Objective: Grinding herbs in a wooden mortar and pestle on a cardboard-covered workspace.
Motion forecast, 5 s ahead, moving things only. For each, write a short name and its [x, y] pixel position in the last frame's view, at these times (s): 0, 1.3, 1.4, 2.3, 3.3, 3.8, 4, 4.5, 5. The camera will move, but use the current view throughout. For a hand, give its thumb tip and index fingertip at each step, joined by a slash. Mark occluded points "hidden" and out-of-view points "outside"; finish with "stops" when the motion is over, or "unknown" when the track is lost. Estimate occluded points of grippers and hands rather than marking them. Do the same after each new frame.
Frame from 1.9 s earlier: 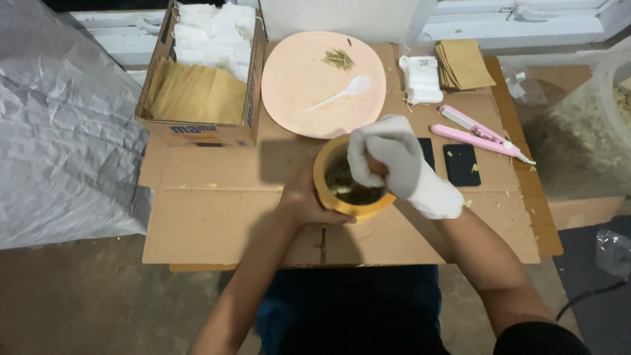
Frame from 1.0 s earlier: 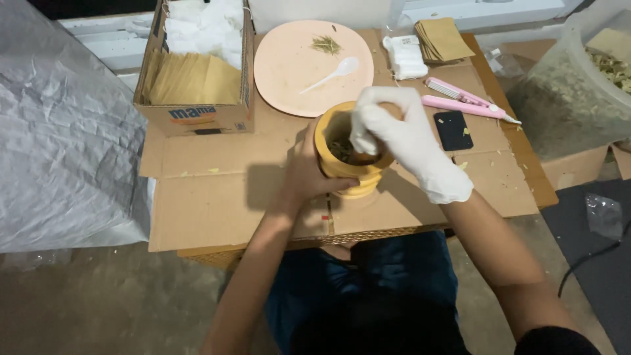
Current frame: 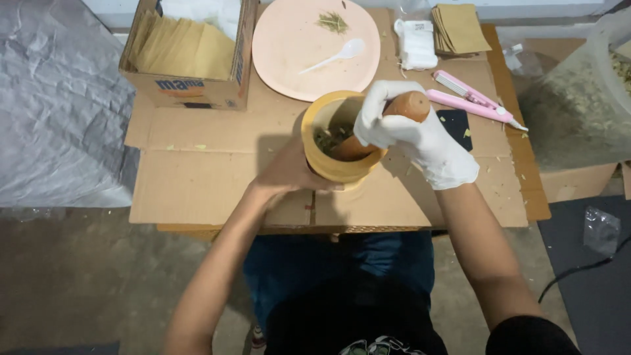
brown wooden pestle: [380, 130] [375, 111] [370, 120] [365, 121] [367, 130] [355, 113] [363, 117] [366, 120] [365, 123]
left hand: [348, 194]/[342, 117] [344, 189]/[326, 100] [339, 190]/[327, 101] [335, 182]/[329, 108] [327, 189]/[317, 115] [334, 193]/[319, 115] [339, 194]/[319, 105] [326, 194]/[316, 104] [327, 193]/[317, 105]
right hand: [378, 125]/[367, 124] [361, 113]/[359, 135] [359, 123]/[359, 141] [348, 126]/[347, 125] [358, 123]/[357, 134] [338, 114]/[331, 117] [343, 116]/[340, 128] [358, 108]/[355, 131] [383, 72]/[361, 93]

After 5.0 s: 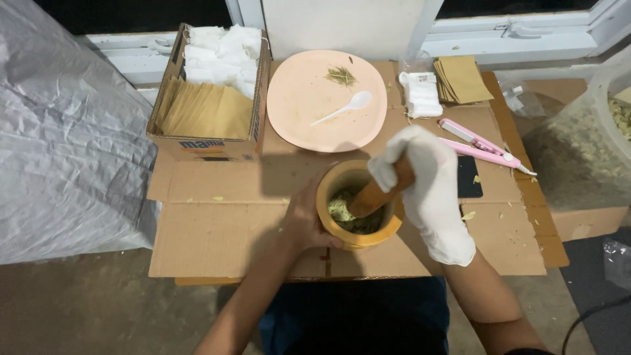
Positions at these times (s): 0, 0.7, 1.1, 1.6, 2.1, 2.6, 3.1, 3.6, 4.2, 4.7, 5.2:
yellow wooden mortar: [359, 204] [358, 203] [358, 204] [354, 213] [352, 206] [344, 201] [362, 199] [348, 206] [358, 201] [364, 206] [356, 212]
brown wooden pestle: [383, 189] [370, 191] [376, 200] [367, 215] [356, 207] [344, 207] [367, 217] [371, 220] [372, 210] [378, 187] [377, 213]
left hand: [345, 251]/[333, 162] [347, 251]/[332, 163] [347, 250]/[332, 162] [354, 236]/[335, 173] [350, 245]/[333, 168] [348, 251]/[333, 166] [364, 242]/[338, 162] [360, 245]/[338, 162] [354, 258]/[338, 167] [361, 250]/[342, 157] [354, 253]/[335, 181]
right hand: [399, 143]/[378, 160] [367, 170]/[355, 169] [367, 193]/[363, 177] [339, 242]/[337, 211] [400, 211]/[381, 223] [371, 223]/[364, 235] [395, 244]/[377, 262] [390, 202]/[372, 222] [389, 218]/[386, 243] [372, 139]/[373, 164] [377, 181]/[370, 199]

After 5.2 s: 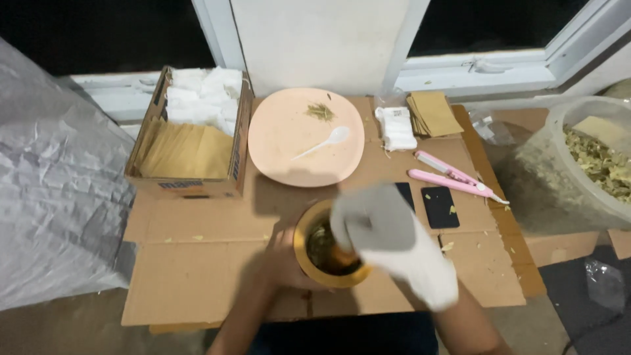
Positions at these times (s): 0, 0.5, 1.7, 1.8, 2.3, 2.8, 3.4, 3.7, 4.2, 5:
yellow wooden mortar: [331, 247] [322, 245] [337, 238] [336, 238] [334, 237] [325, 234] [324, 218] [345, 215] [333, 235] [336, 236]
brown wooden pestle: [346, 252] hidden [334, 216] [332, 217] [339, 258] [323, 266] [332, 240] [335, 230] [340, 216] [341, 263]
left hand: [330, 290]/[310, 216] [337, 281]/[318, 217] [330, 286]/[315, 212] [334, 286]/[317, 210] [336, 286]/[314, 209] [338, 282]/[313, 197] [337, 273]/[320, 213] [321, 267]/[304, 221] [326, 279]/[310, 208] [334, 288]/[320, 211]
right hand: [345, 221]/[339, 238] [343, 244]/[340, 263] [328, 166]/[321, 191] [325, 169]/[317, 189] [353, 262]/[356, 300] [342, 261]/[339, 301] [321, 283]/[327, 312] [279, 263]/[291, 271] [314, 161]/[307, 175] [357, 285]/[370, 299]

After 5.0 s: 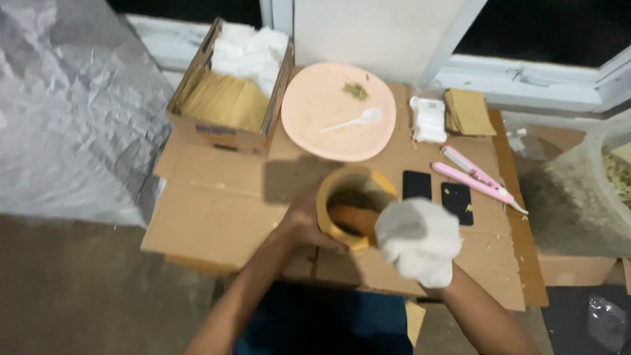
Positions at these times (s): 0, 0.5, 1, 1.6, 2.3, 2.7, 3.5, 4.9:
yellow wooden mortar: [356, 207] [354, 221] [361, 215] [363, 233] [361, 207] [361, 210] [359, 209] [351, 203]
brown wooden pestle: [365, 222] [350, 204] [376, 197] [374, 191] [372, 183] [359, 216] [355, 217] [353, 180]
left hand: [346, 255]/[345, 182] [345, 253]/[340, 187] [342, 249]/[346, 191] [347, 261]/[347, 197] [345, 250]/[350, 178] [350, 249]/[345, 185] [346, 248]/[345, 182] [350, 252]/[331, 171]
right hand: [378, 243]/[386, 260] [297, 155]/[307, 173] [415, 152]/[401, 175] [327, 187]/[329, 195] [371, 128]/[375, 144] [387, 252]/[388, 266] [347, 277]/[355, 276] [378, 181]/[389, 214]

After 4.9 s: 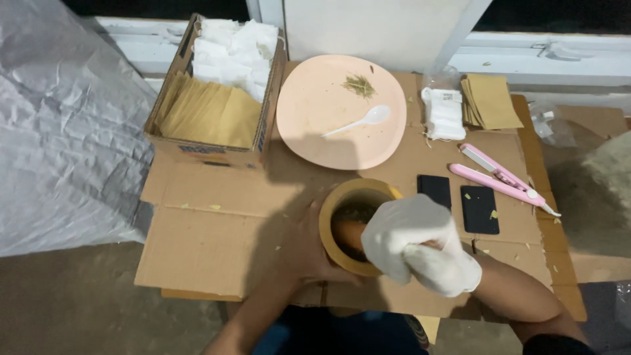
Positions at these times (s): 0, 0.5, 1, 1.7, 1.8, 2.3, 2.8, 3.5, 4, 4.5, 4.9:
yellow wooden mortar: [359, 225] [365, 221] [365, 211] [358, 201] [356, 196] [360, 190] [356, 184] [356, 193] [353, 194] [341, 192] [355, 201]
brown wooden pestle: [361, 237] [383, 212] [391, 184] [375, 180] [369, 178] [373, 178] [366, 171] [372, 181] [363, 184] [375, 205] [383, 191]
left hand: [361, 282]/[334, 190] [361, 270]/[349, 175] [348, 254]/[372, 172] [316, 191]/[343, 155] [318, 198]/[345, 149] [311, 193]/[347, 153] [311, 187]/[343, 144] [312, 188]/[336, 154] [313, 190]/[351, 158] [313, 192]/[348, 160] [314, 208]/[340, 163]
right hand: [393, 245]/[408, 277] [409, 225]/[419, 264] [416, 189]/[425, 236] [402, 187]/[413, 230] [401, 193]/[408, 232] [400, 214]/[399, 243] [390, 182]/[392, 222] [394, 170]/[396, 211] [393, 186]/[390, 210] [340, 238]/[355, 202] [377, 206]/[391, 196]

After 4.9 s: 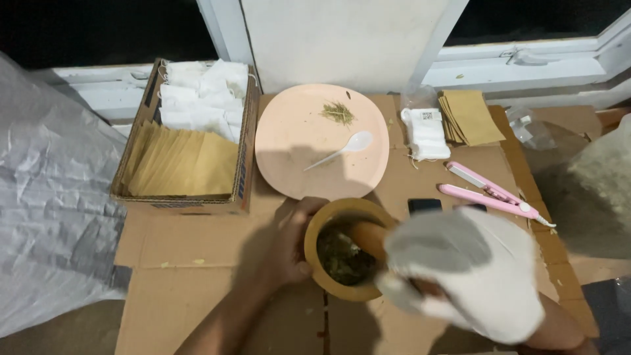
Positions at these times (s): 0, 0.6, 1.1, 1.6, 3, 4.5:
brown wooden pestle: [382, 246] [380, 263] [376, 276] [369, 254] [374, 246] [362, 250]
left hand: [308, 268]/[330, 205] [315, 285]/[332, 213] [317, 285]/[332, 212] [318, 285]/[332, 213] [303, 265]/[334, 212] [338, 308]/[331, 195]
right hand: [377, 263]/[390, 251] [372, 280]/[385, 272] [374, 263]/[376, 268] [373, 242]/[364, 239] [386, 245]/[392, 254] [395, 241]/[401, 258]

